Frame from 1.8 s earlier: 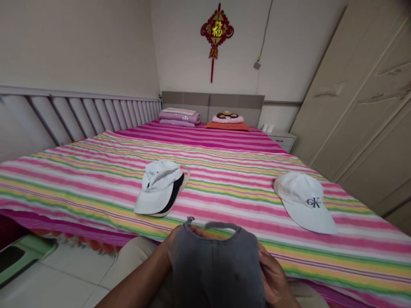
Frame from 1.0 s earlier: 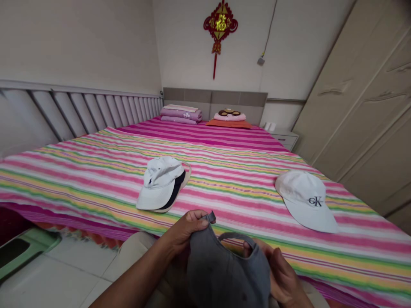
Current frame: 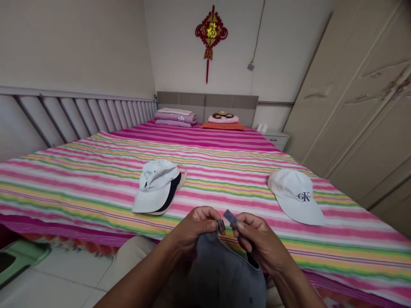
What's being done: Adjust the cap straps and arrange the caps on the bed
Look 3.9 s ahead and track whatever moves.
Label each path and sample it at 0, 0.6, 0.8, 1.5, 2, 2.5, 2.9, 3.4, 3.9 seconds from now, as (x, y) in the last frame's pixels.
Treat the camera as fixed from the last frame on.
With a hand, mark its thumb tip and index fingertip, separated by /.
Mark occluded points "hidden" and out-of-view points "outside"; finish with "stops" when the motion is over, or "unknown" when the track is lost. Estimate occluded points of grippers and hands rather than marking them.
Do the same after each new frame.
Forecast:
left hand: (218, 224)/(219, 221) (219, 227)/(218, 224) (219, 228)/(218, 225) (219, 232)/(217, 228) (212, 230)/(213, 229) (223, 240)/(220, 238) (224, 238)/(220, 240) (226, 243)/(230, 244) (222, 244)/(227, 240)
right hand: (236, 221)/(234, 228) (226, 228)/(225, 239) (225, 233)/(226, 241) (224, 229)/(226, 234) (220, 238)/(217, 231) (226, 231)/(223, 232) (230, 225)/(230, 230) (231, 221)/(230, 228) (229, 225)/(226, 227)

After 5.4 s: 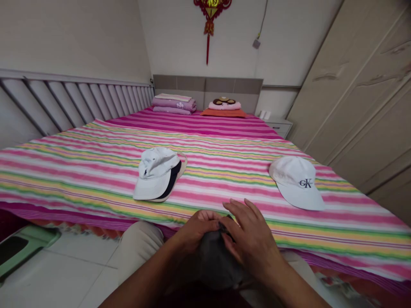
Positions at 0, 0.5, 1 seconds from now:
gray baseball cap with lettering: (217, 261) (208, 257) (217, 258)
right hand: (228, 227)/(221, 219) (221, 248)/(214, 249) (225, 227)/(219, 225)

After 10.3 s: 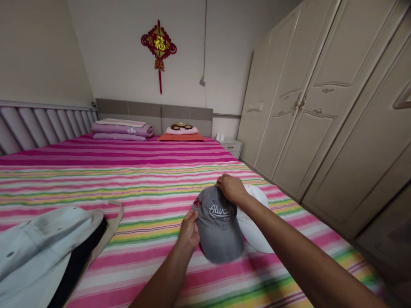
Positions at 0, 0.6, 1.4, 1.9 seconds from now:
gray baseball cap with lettering: (218, 222) (220, 232) (221, 230) (221, 229)
left hand: (202, 211)/(199, 208) (206, 222)/(203, 222) (209, 243)/(199, 222) (209, 249)/(200, 228)
right hand: (218, 183)/(219, 185) (223, 190)/(224, 193) (241, 259)/(245, 254) (238, 267)/(247, 256)

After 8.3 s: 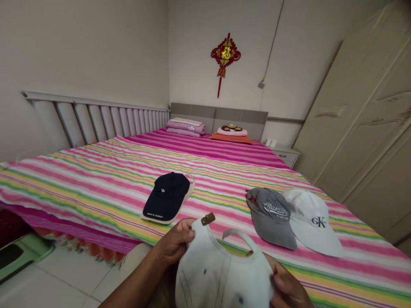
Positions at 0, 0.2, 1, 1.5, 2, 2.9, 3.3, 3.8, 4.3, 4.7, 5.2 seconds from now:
white cap with brass buckle: (222, 275) (220, 278) (218, 282) (223, 285) (225, 289) (222, 292) (220, 290) (220, 290) (223, 297) (223, 298) (222, 303)
left hand: (195, 234)/(202, 230) (204, 235)/(205, 234) (219, 238)/(225, 225) (227, 250)/(230, 231) (233, 259)/(231, 240) (223, 237)/(225, 232) (225, 238)/(226, 233) (226, 245)/(227, 236) (230, 252)/(229, 242) (229, 254)/(229, 245) (225, 251)/(224, 243)
right hand: (273, 275)/(250, 266) (266, 280)/(254, 273) (270, 254)/(270, 253) (242, 232)/(246, 247) (235, 245)/(240, 250) (244, 242)/(243, 257) (237, 239)/(237, 260) (236, 243)/(236, 262) (237, 248)/(238, 256) (237, 255)/(249, 251) (237, 252)/(240, 264)

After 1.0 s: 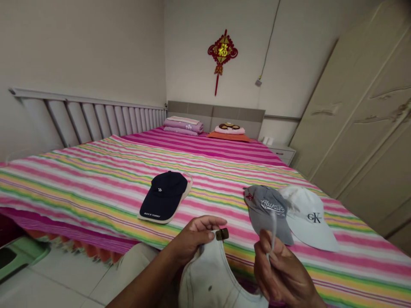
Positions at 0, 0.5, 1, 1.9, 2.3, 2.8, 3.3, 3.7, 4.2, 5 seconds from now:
white cap with brass buckle: (215, 281) (220, 283) (222, 287) (219, 291) (217, 288) (217, 289) (220, 295) (220, 297) (219, 302) outside
left hand: (216, 237)/(223, 224) (224, 249)/(227, 229) (230, 257)/(228, 238) (220, 235)/(222, 230) (222, 236)/(223, 231) (223, 243)/(224, 234) (226, 250)/(226, 240) (226, 252)/(226, 244) (222, 249)/(221, 241) (230, 256)/(227, 245)
right hand: (267, 251)/(266, 250) (239, 230)/(243, 244) (232, 243)/(237, 247) (241, 240)/(240, 255) (234, 237)/(234, 258) (233, 241)/(233, 260) (234, 246)/(235, 253) (234, 253)/(246, 249) (234, 250)/(237, 261) (233, 248)/(239, 261)

